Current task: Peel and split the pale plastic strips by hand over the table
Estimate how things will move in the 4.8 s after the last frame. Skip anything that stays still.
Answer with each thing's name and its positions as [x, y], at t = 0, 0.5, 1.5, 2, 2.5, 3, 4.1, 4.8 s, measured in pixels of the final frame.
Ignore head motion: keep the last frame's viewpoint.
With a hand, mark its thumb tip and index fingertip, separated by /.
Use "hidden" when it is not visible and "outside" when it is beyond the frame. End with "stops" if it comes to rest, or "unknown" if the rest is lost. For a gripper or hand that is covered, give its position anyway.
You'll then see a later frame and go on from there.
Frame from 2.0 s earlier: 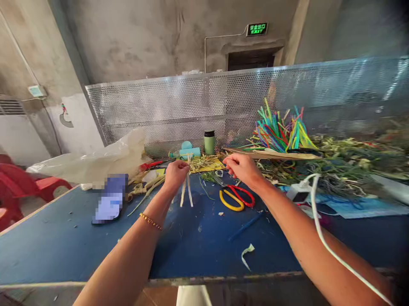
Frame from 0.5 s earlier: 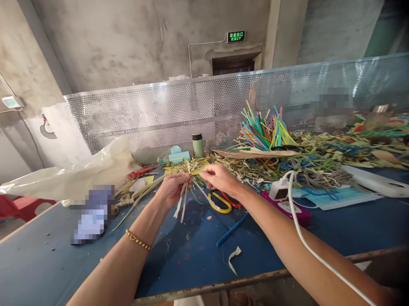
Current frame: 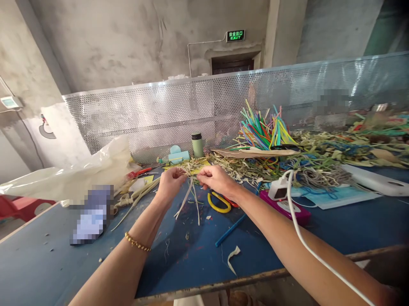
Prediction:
bunch of pale thin strips: [191, 179] [192, 179] [199, 169] [197, 177] [195, 177] [193, 172] [195, 173] [191, 173]
left hand: [188, 176]/[187, 176] [191, 176]/[199, 180] [197, 180]/[194, 181] [197, 181]/[195, 181] [195, 182]/[194, 181] [192, 178]/[193, 177] stops
right hand: [197, 178]/[199, 182] [197, 176]/[198, 179] [196, 169]/[201, 177] [198, 172]/[200, 179] [194, 176]/[199, 181] [202, 170]/[203, 173] [202, 172]/[199, 175] [197, 172]/[201, 180]

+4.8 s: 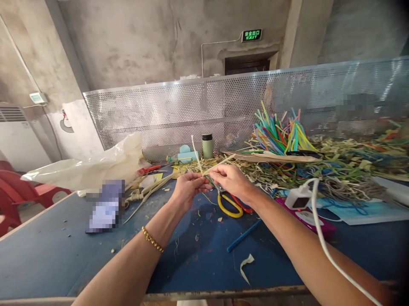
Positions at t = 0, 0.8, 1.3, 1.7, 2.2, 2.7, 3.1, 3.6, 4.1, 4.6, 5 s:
bunch of pale thin strips: [204, 174] [210, 177] [207, 175] [203, 174] [205, 173] [208, 178] [212, 174] [215, 178] [214, 177] [213, 182] [205, 172]
left hand: [207, 178]/[205, 178] [212, 182]/[214, 185] [208, 180]/[208, 182] [204, 178]/[201, 177] [209, 177]/[205, 178] [213, 179]/[211, 180] [216, 181]/[216, 182] [220, 187]/[217, 190] [220, 182]/[215, 188] [219, 182]/[216, 188] [205, 169]/[204, 175]
right hand: [211, 174]/[214, 181] [211, 177]/[213, 181] [211, 177]/[212, 181] [210, 178]/[212, 182] [211, 172]/[211, 170] [210, 174]/[208, 174] [213, 171]/[214, 174] [210, 177]/[213, 181] [211, 178]/[218, 183] [208, 175]/[214, 180] [209, 171]/[212, 179]

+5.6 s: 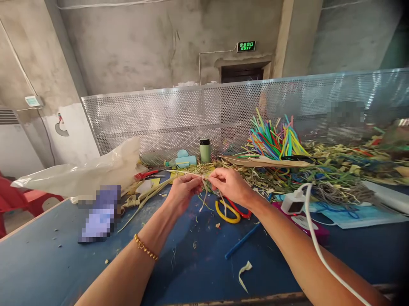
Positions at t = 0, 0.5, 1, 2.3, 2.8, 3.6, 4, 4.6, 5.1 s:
bunch of pale thin strips: [204, 178] [204, 178] [210, 178] [203, 178] [206, 181] [209, 177] [214, 183] [209, 179] [203, 179]
left hand: [204, 178]/[202, 181] [205, 177]/[203, 180] [212, 183]/[209, 187] [206, 178]/[206, 182] [209, 184]/[210, 185] [213, 180]/[212, 178] [219, 190]/[219, 191] [213, 181]/[213, 183] [208, 181]/[205, 180]
right hand: [209, 179]/[211, 185] [205, 182]/[208, 189] [210, 172]/[213, 180] [206, 175]/[208, 178] [208, 177]/[207, 182] [212, 167]/[207, 182] [208, 173]/[211, 182] [214, 164]/[212, 182] [213, 185]/[210, 176]

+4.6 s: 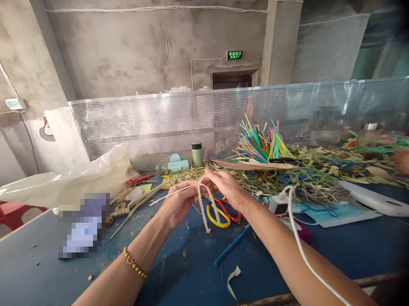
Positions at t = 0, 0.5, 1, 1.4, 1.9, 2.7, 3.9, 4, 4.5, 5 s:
bunch of pale thin strips: [199, 184] [194, 184] [189, 184] [189, 181] [194, 181] [194, 182] [203, 192] [203, 193] [194, 187] [195, 190]
left hand: [202, 186]/[202, 188] [198, 186]/[195, 185] [192, 186]/[192, 187] [191, 181]/[191, 182] [192, 182]/[197, 183] [195, 182]/[196, 182] [207, 196]/[204, 203] [208, 197]/[204, 203] [195, 184]/[193, 190] [197, 186]/[195, 190]
right hand: [204, 169]/[202, 187] [204, 189]/[201, 181] [199, 186]/[195, 184] [200, 184]/[196, 181] [202, 170]/[203, 174] [222, 156]/[210, 173] [203, 188]/[204, 188] [201, 187]/[201, 188] [197, 184]/[195, 187] [197, 184]/[194, 185]

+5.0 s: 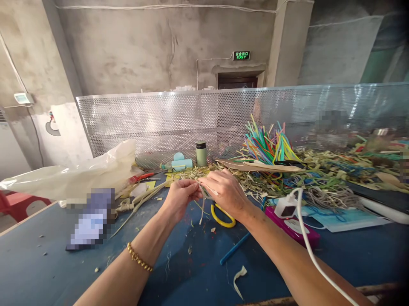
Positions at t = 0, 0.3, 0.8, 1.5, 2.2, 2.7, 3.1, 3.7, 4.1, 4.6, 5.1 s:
left hand: [204, 185]/[202, 189] [201, 185]/[202, 187] [200, 179]/[200, 182] [198, 180]/[199, 183] [197, 181]/[199, 186] [195, 180]/[198, 181] [198, 180]/[198, 181] [199, 183]/[197, 184] [200, 181]/[198, 183] [200, 181]/[197, 186] [201, 185]/[197, 191]
right hand: [203, 183]/[200, 184] [202, 186]/[197, 183] [206, 185]/[193, 177] [209, 184]/[192, 177] [197, 197]/[193, 183] [201, 196]/[193, 177] [201, 187]/[192, 176] [205, 184]/[195, 177] [202, 186]/[195, 179] [202, 187]/[199, 193] [207, 187]/[207, 195]

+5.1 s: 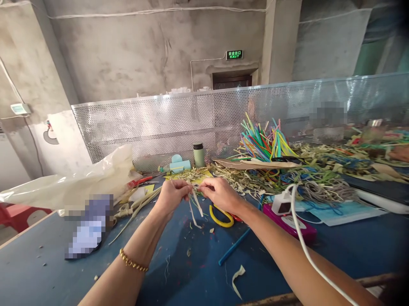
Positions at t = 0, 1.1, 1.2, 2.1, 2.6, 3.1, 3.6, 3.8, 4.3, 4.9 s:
bunch of pale thin strips: [193, 191] [198, 184] [200, 184] [194, 187] [192, 185] [188, 184] [183, 184] [186, 189] [190, 206] [190, 213]
left hand: [197, 187]/[194, 193] [196, 183]/[196, 187] [198, 184]/[198, 189] [194, 183]/[193, 190] [190, 184]/[190, 191] [187, 186]/[184, 190] [185, 183]/[183, 189] [186, 189]/[183, 192] [191, 197]/[190, 201] [188, 201]/[190, 207]
right hand: [203, 188]/[204, 196] [196, 181]/[195, 185] [198, 178]/[198, 183] [195, 186]/[194, 187] [196, 194]/[194, 186] [199, 188]/[194, 184] [198, 185]/[191, 179] [192, 188]/[192, 192] [194, 205]/[191, 207] [192, 211]/[189, 212]

